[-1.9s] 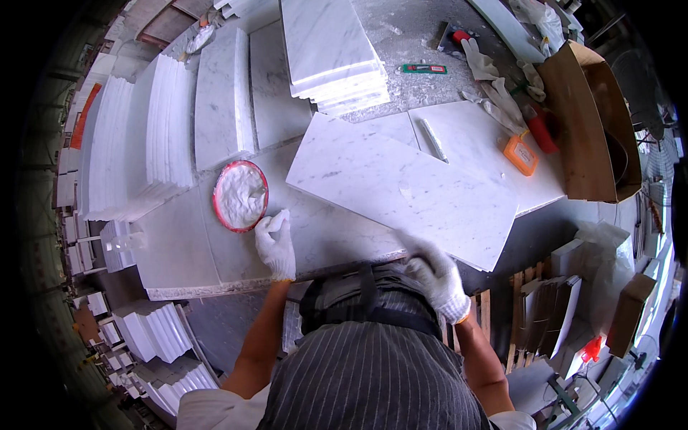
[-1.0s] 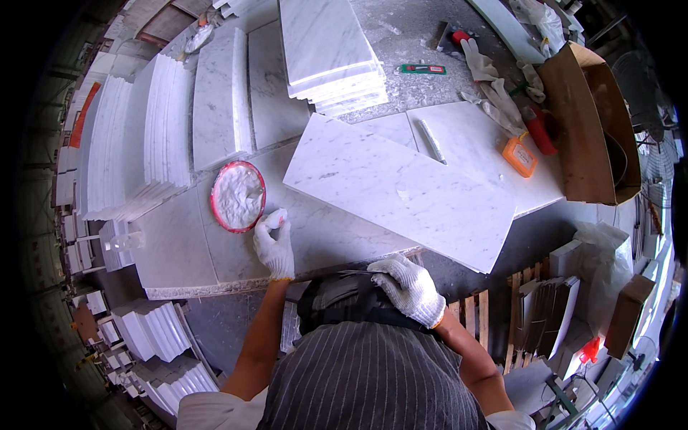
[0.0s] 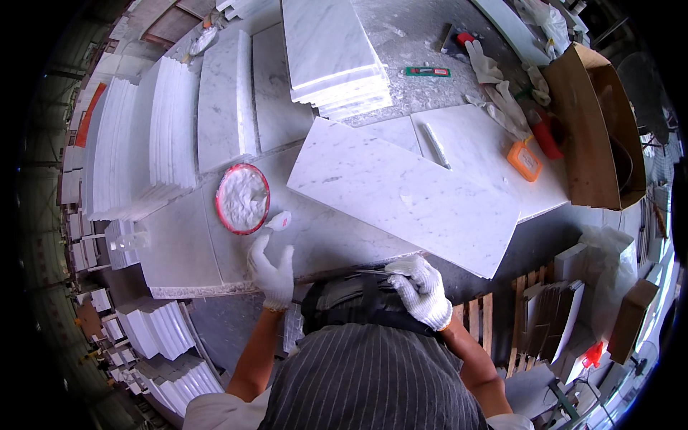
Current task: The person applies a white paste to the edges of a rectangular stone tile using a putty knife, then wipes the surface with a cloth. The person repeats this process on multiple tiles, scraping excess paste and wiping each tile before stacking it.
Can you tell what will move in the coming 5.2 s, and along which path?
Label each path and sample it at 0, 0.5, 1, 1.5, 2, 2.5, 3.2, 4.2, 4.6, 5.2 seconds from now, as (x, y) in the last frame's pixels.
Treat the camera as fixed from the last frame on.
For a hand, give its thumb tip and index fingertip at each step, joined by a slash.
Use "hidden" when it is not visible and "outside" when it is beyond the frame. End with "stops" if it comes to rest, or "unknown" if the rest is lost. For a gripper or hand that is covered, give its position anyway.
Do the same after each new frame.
flat metal putty knife blade: (375, 272) (397, 276) (430, 272) (482, 208) (427, 181) (405, 179) (395, 178) (429, 250) (435, 282) (473, 266)
left hand: (292, 249)/(268, 236) (409, 231)/(412, 171) (417, 262)/(436, 220) (394, 210)/(405, 175) (436, 310)/(449, 284) (367, 218)/(366, 192) (367, 218)/(367, 192) (366, 211)/(367, 190) (419, 226)/(421, 197) (415, 229)/(416, 202)
right hand: (394, 279)/(391, 270) (413, 284)/(411, 275) (438, 280)/(441, 268) (484, 237)/(487, 215) (445, 204)/(441, 182) (428, 195)/(419, 177) (428, 196)/(411, 178) (452, 268)/(441, 249) (446, 286)/(444, 284) (460, 274)/(457, 270)

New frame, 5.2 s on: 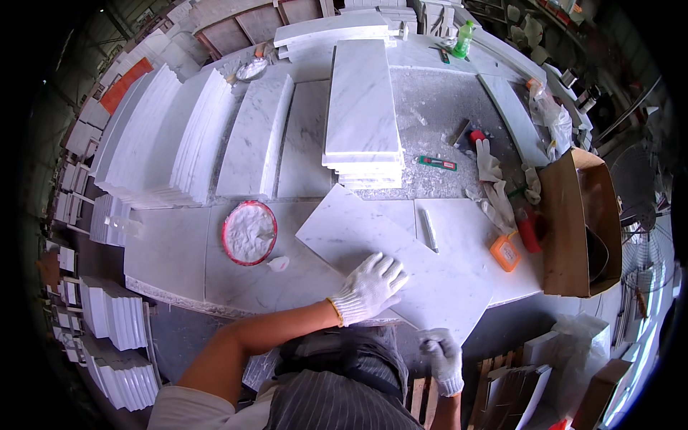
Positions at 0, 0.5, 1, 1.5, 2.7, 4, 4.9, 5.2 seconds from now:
rectangular white marble tile: (397, 268) (398, 268) (398, 270) (410, 288) (431, 216) (236, 269) (244, 273) (243, 266)
flat metal putty knife blade: (444, 336) (469, 329) (481, 317) (504, 316) (588, 263) (276, 234) (269, 236) (250, 243)
left hand: (399, 296)/(404, 274) (329, 230)/(322, 210) (322, 238)/(310, 216) (383, 285)/(389, 246) (393, 220)/(386, 229) (196, 279)/(213, 270) (204, 279)/(219, 270) (201, 276)/(221, 265)
right hand: (431, 340)/(429, 337) (466, 344)/(463, 340) (479, 334)/(476, 329) (496, 330)/(493, 324) (566, 273)/(564, 262) (290, 244)/(290, 235) (278, 239)/(279, 232) (261, 249)/(263, 244)

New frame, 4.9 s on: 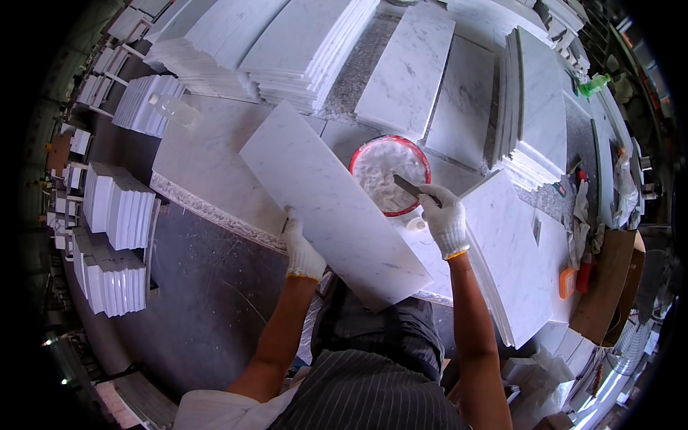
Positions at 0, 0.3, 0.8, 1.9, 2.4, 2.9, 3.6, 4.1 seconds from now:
rectangular white marble tile: (331, 211) (337, 204) (343, 202) (343, 204) (340, 203) (336, 205) stops
flat metal putty knife blade: (410, 188) (400, 193) (398, 195) (390, 190) (388, 185) (428, 175) (375, 182) (423, 165)
left hand: (289, 210)/(307, 202) (292, 207)/(316, 197) (298, 204)/(326, 196) (297, 200)/(319, 195) (295, 200)/(316, 196) (293, 204)/(309, 199) stops
right hand: (423, 198)/(422, 188) (419, 208)/(416, 200) (414, 214)/(413, 204) (412, 205)/(411, 195) (415, 198)/(411, 190) (448, 182)/(446, 174) (400, 195)/(398, 185) (438, 173)/(436, 165)

